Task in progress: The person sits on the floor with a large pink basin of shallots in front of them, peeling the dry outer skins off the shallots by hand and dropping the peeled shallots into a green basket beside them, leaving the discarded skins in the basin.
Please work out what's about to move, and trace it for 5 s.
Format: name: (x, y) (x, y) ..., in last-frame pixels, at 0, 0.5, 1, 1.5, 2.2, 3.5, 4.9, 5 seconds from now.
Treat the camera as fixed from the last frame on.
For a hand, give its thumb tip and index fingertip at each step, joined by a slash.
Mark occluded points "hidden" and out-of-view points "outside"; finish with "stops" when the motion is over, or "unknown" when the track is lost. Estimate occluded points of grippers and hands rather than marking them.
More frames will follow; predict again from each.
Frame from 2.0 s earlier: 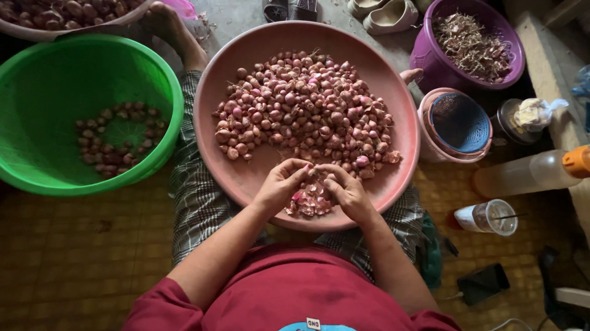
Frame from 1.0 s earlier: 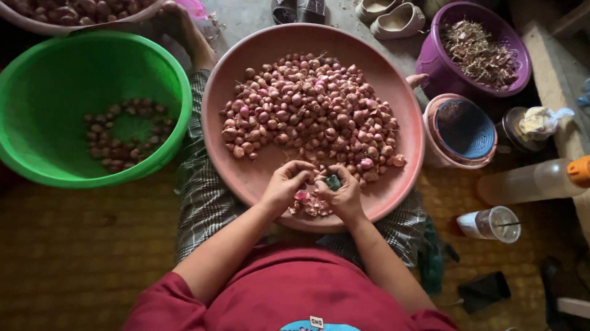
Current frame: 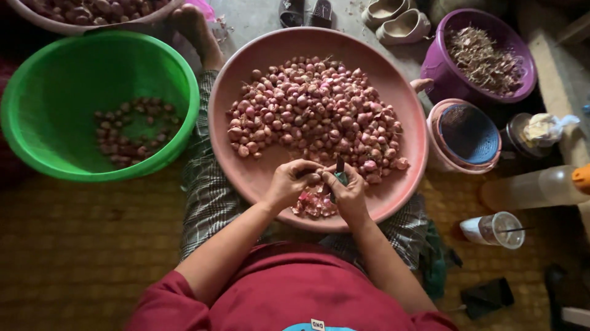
small green-handled knife: (340, 172) (339, 175) (335, 185) (394, 175) (339, 170) (335, 179) (354, 153) (346, 149)
left hand: (317, 176)/(320, 167) (318, 173)/(324, 168) (310, 175)/(309, 174) (318, 179)/(318, 183) (316, 185)/(320, 180) (320, 176)/(320, 172) (308, 166)/(311, 163) (311, 167)/(314, 164)
right hand: (326, 173)/(324, 172) (327, 174)/(327, 174) (322, 184)/(327, 170) (379, 170)/(386, 165) (341, 177)/(343, 168) (329, 181)/(325, 171) (352, 156)/(351, 142) (346, 158)/(344, 142)

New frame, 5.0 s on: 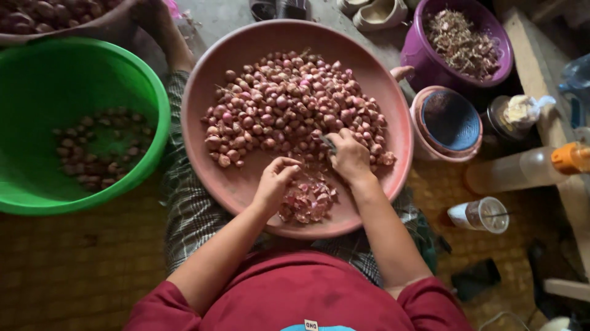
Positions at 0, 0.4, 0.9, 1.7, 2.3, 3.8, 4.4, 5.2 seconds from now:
small green-handled knife: (330, 144) (328, 171) (322, 175) (327, 173) (318, 182) (325, 186) (338, 178) (326, 169)
pink shallot: hidden hidden hidden hidden hidden (307, 186) (322, 170) (304, 165)
left hand: (295, 166)/(298, 162) (305, 166)/(308, 159) (302, 172)/(301, 161) (311, 181)/(308, 170) (299, 172)/(302, 166) (306, 184)/(303, 175) (317, 175)/(317, 169) (300, 166)/(305, 161)
right hand: (331, 154)/(327, 137) (319, 175)/(314, 154) (318, 173)/(308, 164) (315, 172)/(314, 170) (319, 184)/(313, 166) (319, 182)/(315, 174) (326, 173)/(329, 166) (328, 174)/(320, 155)

